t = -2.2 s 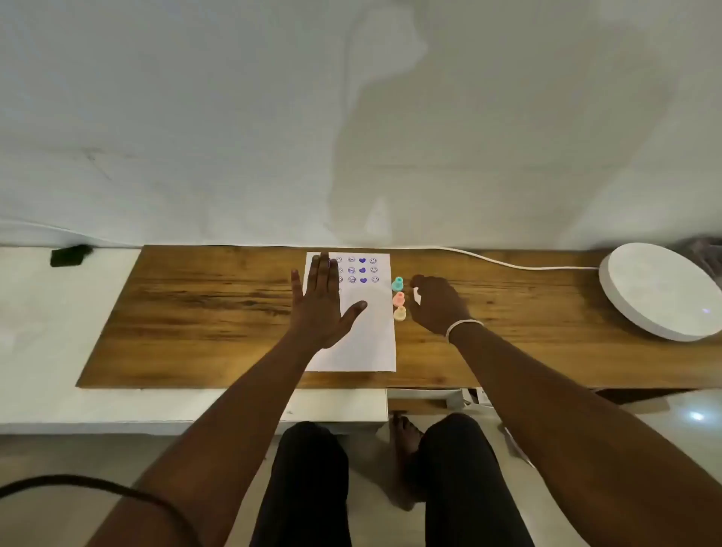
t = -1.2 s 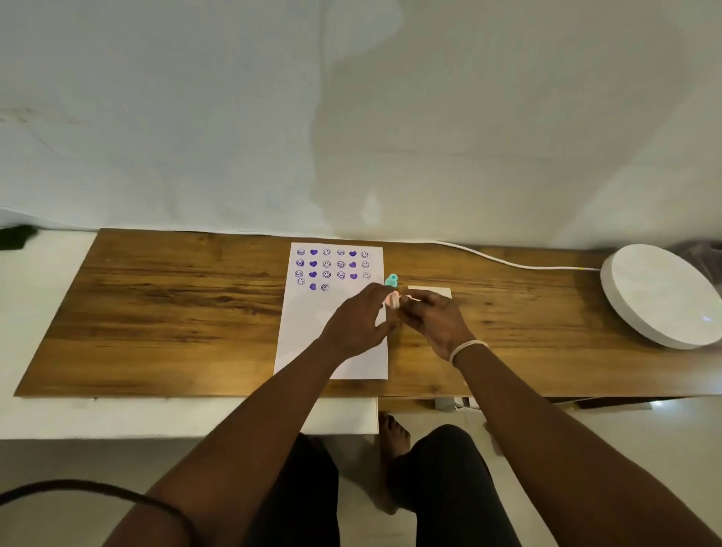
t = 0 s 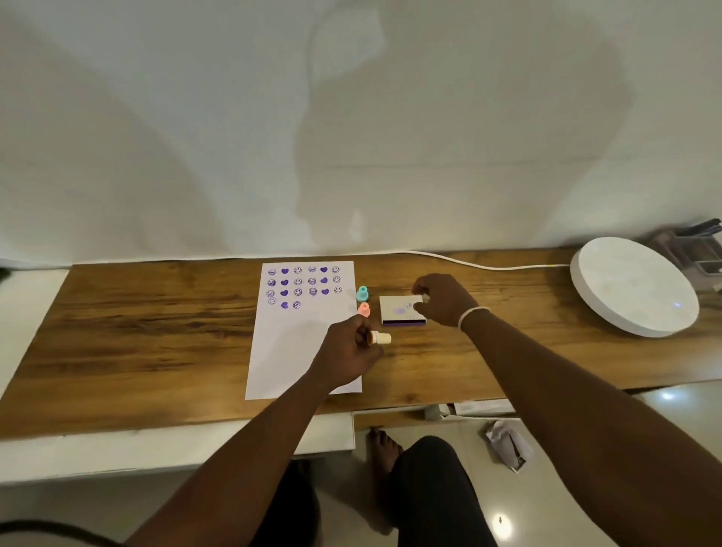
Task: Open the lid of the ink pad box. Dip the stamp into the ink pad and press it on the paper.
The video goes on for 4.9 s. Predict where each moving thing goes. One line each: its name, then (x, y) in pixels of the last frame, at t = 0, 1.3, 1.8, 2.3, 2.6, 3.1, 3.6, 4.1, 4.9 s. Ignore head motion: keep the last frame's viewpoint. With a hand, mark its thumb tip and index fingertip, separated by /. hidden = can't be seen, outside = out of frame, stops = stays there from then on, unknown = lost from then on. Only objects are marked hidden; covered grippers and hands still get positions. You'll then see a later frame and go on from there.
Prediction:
cream stamp: (381, 337) (387, 340) (385, 330) (384, 320) (387, 319) (380, 309) (408, 310) (395, 305) (404, 304)
cream round stamp cap: hidden hidden hidden hidden hidden (366, 314) (369, 336) (380, 340) (373, 341)
left hand: (382, 351)/(378, 334) (388, 352)/(384, 334) (381, 340)/(378, 324) (382, 331)/(378, 314) (388, 328)/(388, 308) (373, 320)/(369, 308) (376, 345)/(368, 334) (382, 341)/(378, 335) (355, 349)/(336, 331)
right hand: (417, 307)/(416, 294) (405, 318)/(394, 298) (401, 284)/(396, 278) (386, 277)/(387, 289) (386, 307)/(387, 321) (380, 316)/(374, 306) (404, 313)/(408, 306) (396, 304)/(397, 301) (410, 310)/(403, 299)

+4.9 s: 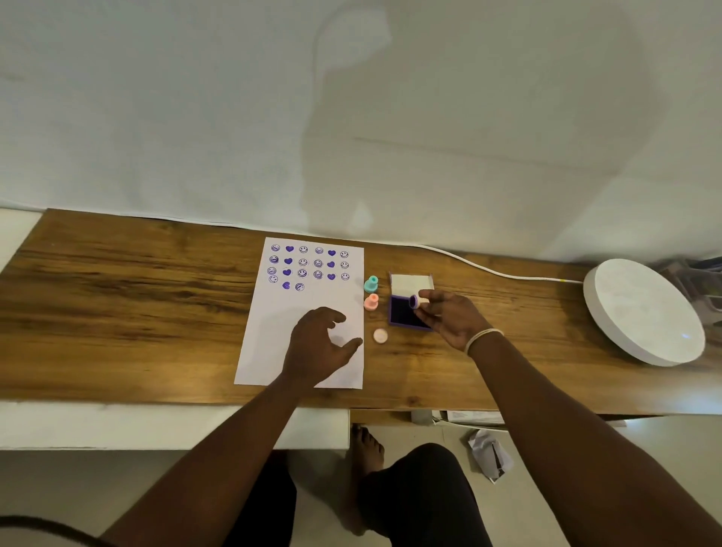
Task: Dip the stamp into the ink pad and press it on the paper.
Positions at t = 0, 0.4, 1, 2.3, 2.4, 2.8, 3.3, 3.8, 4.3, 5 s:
cream stamp: (419, 301) (414, 301) (407, 314) (416, 269) (404, 271) (347, 272) (318, 278) (315, 286) (316, 285) (414, 275)
left hand: (362, 342)/(343, 320) (323, 325)/(306, 307) (307, 327)/(294, 310) (291, 318)/(280, 301) (285, 320)/(272, 303) (287, 327)/(270, 302) (287, 336)/(268, 311) (286, 336)/(268, 311) (287, 337)/(269, 312) (284, 328)/(265, 308)
right hand: (423, 308)/(417, 296) (411, 305)/(414, 295) (408, 314)/(407, 309) (419, 276)/(410, 271) (406, 278)/(397, 273) (354, 268)/(357, 263) (318, 279)/(320, 279) (311, 284)/(317, 280) (311, 285)/(317, 277) (419, 275)/(414, 275)

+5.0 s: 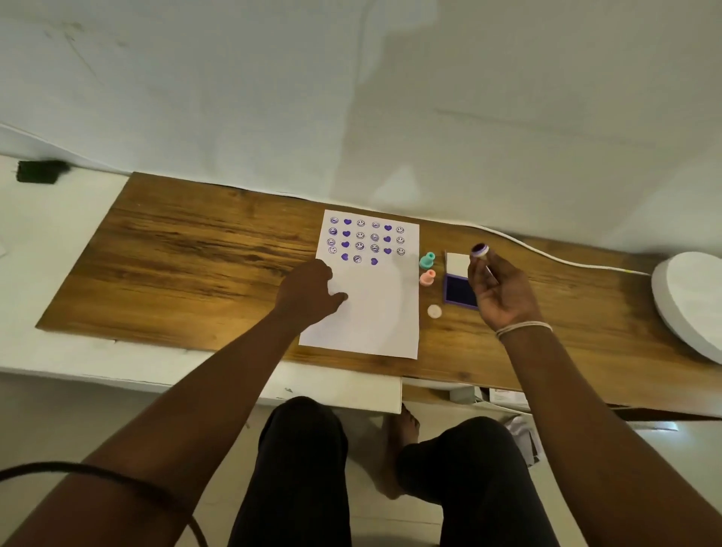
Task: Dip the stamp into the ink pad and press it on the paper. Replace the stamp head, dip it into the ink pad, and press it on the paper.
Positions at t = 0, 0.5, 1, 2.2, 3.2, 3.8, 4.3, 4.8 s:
cream stamp: (479, 252) (496, 277) (495, 291) (488, 285) (444, 293) (429, 296) stops
pink stamp: (428, 277) (428, 277) (428, 277) (428, 277) (428, 277) (428, 277) (427, 278) (448, 243)
cream round stamp cap: (434, 311) (437, 310) (445, 309) (482, 284) hidden hidden hidden hidden
left hand: (345, 295)/(327, 276) (445, 322)/(436, 309) (454, 310)/(448, 296) (482, 295)/(485, 274) (409, 305)/(403, 267) (397, 309)/(391, 280) (402, 306)/(393, 278) (436, 267)/(421, 243)
right hand: (485, 251)/(478, 251) (504, 276)/(499, 273) (504, 290)/(498, 284) (497, 287)/(494, 277) (440, 297)/(451, 287) (427, 297)/(435, 284) (427, 263)/(441, 265) (458, 242)/(450, 242)

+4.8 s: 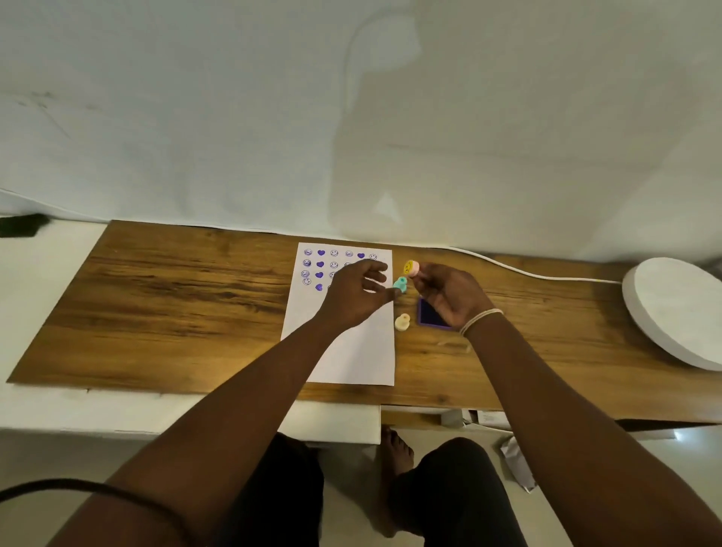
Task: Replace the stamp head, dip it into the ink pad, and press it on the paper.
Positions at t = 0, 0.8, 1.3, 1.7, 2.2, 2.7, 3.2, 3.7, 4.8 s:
pink stamp: (413, 268) (437, 288) (457, 290) (450, 307) (437, 311) (438, 311) (459, 262) (404, 262) (359, 286)
pink and yellow stamp cap: (408, 267) (432, 286) (398, 283) (363, 306) (352, 314) (348, 313) (332, 314) (335, 324) (323, 326)
left hand: (400, 292)/(386, 270) (442, 297)/(439, 280) (409, 291)/(401, 280) (371, 313)/(362, 301) (363, 321)/(353, 310) (355, 322)/(346, 311) (342, 325)/(331, 313) (341, 331)/(330, 323) (331, 332)/(322, 323)
right hand: (421, 267)/(414, 267) (445, 285)/(432, 286) (461, 295)/(460, 284) (449, 307)/(453, 296) (438, 309)/(441, 308) (437, 310)/(439, 308) (461, 270)/(456, 266) (412, 261)/(408, 259) (356, 285)/(358, 277)

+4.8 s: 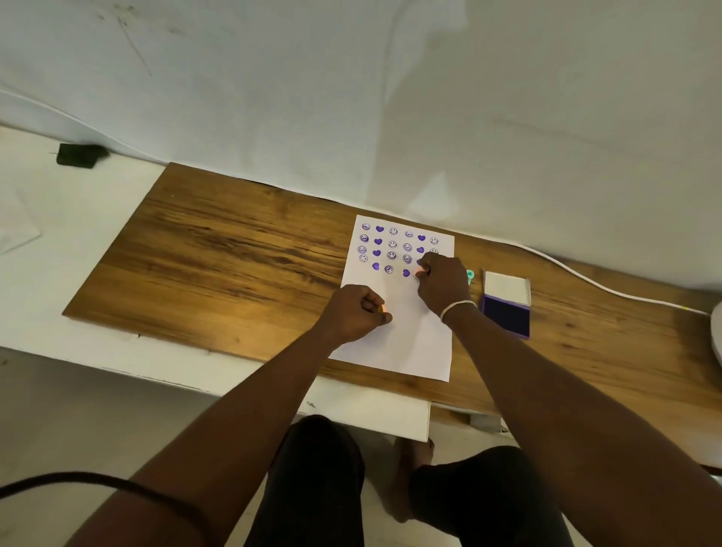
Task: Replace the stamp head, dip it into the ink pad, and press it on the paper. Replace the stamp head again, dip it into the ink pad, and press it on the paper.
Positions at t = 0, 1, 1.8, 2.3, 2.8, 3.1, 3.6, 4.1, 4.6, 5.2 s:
pink stamp: (422, 272) (524, 258) (507, 298) (492, 297) (490, 280) (480, 288) (468, 297) stops
teal stamp: (470, 275) (470, 275) (470, 275) (470, 275) (470, 275) (470, 275) (468, 278) (469, 259) (516, 278) (518, 309)
pink and yellow stamp cap: (382, 309) (395, 298) (500, 298) (486, 296) (488, 279) hidden hidden hidden hidden hidden
teal and green stamp cap: hidden hidden hidden hidden hidden hidden hidden hidden (512, 276) (458, 282)
left hand: (391, 317)/(380, 305) (404, 308)/(392, 295) (503, 315)/(500, 294) (484, 308)/(483, 293) (490, 307)/(485, 269) (432, 316)/(409, 289) (422, 319)/(400, 292) (446, 284)/(429, 251) (512, 281)/(512, 262) (465, 292)/(456, 272)
right hand: (420, 271)/(422, 262) (534, 263)/(522, 257) (519, 305)/(509, 292) (499, 304)/(493, 290) (500, 285)/(494, 277) (480, 288)/(486, 279) (463, 280)/(484, 279) (476, 262)/(475, 261) (527, 271)/(511, 276) (519, 313)/(525, 306)

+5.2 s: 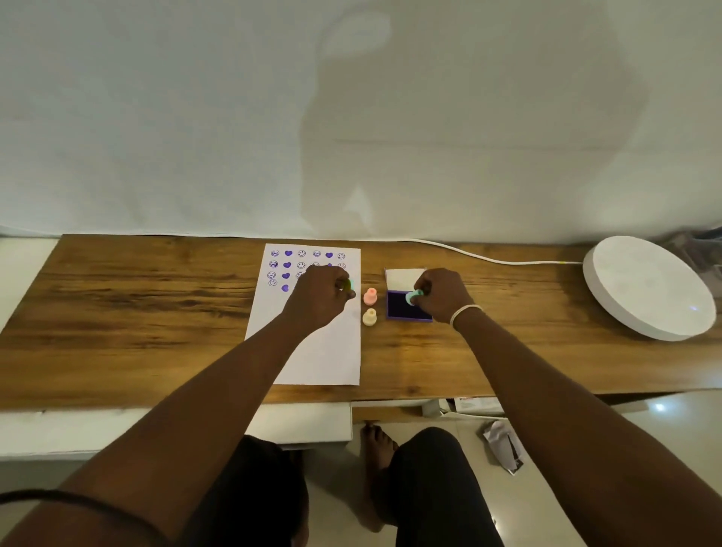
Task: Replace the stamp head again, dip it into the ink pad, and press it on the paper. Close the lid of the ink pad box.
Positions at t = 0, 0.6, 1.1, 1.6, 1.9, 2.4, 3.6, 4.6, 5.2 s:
teal stamp: (414, 297) (405, 302) (401, 301) (340, 267) (343, 280) (335, 283) (372, 266) (372, 256) (365, 275)
teal and green stamp cap: (347, 285) (318, 308) hidden hidden hidden hidden (345, 268) (367, 256) hidden
left hand: (354, 293)/(346, 277) (324, 311)/(316, 294) (319, 317)/(314, 303) (318, 313)/(317, 305) (318, 311)/(316, 305) (320, 313)/(317, 307) (348, 277)/(345, 264) (372, 275)/(369, 240) (329, 308)/(319, 291)
right hand: (412, 300)/(418, 293) (408, 301)/(409, 296) (404, 304)/(405, 295) (345, 264)/(345, 261) (343, 279)/(348, 273) (334, 286)/(338, 276) (378, 267)/(374, 263) (380, 250)/(375, 253) (365, 277)/(368, 269)

